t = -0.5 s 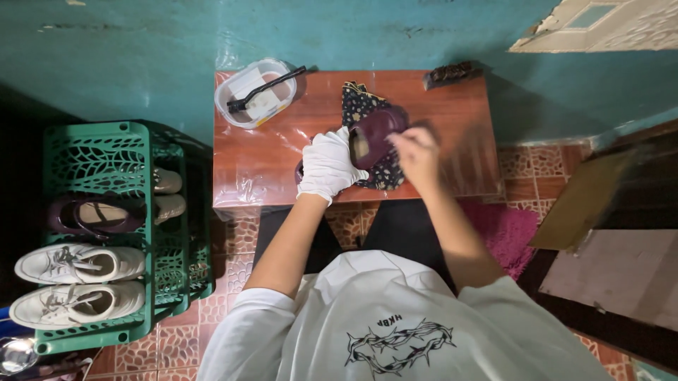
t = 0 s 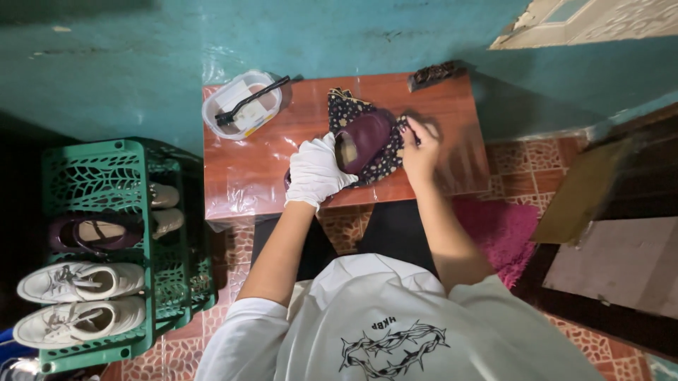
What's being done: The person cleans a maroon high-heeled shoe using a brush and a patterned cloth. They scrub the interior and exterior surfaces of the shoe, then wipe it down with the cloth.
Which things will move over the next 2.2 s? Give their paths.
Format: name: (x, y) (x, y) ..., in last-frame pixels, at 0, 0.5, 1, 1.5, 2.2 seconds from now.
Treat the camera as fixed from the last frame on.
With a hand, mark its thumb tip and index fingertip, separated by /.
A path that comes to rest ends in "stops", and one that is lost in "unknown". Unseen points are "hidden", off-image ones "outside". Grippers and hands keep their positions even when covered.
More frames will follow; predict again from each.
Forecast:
left hand: (347, 178)/(330, 134) (349, 178)/(335, 136) (331, 169)/(322, 130) (317, 164)/(331, 137) (329, 170)/(331, 135)
right hand: (407, 128)/(409, 116) (391, 141)/(387, 130) (418, 128)/(424, 118) (405, 121)/(407, 108) (398, 123)/(395, 119)

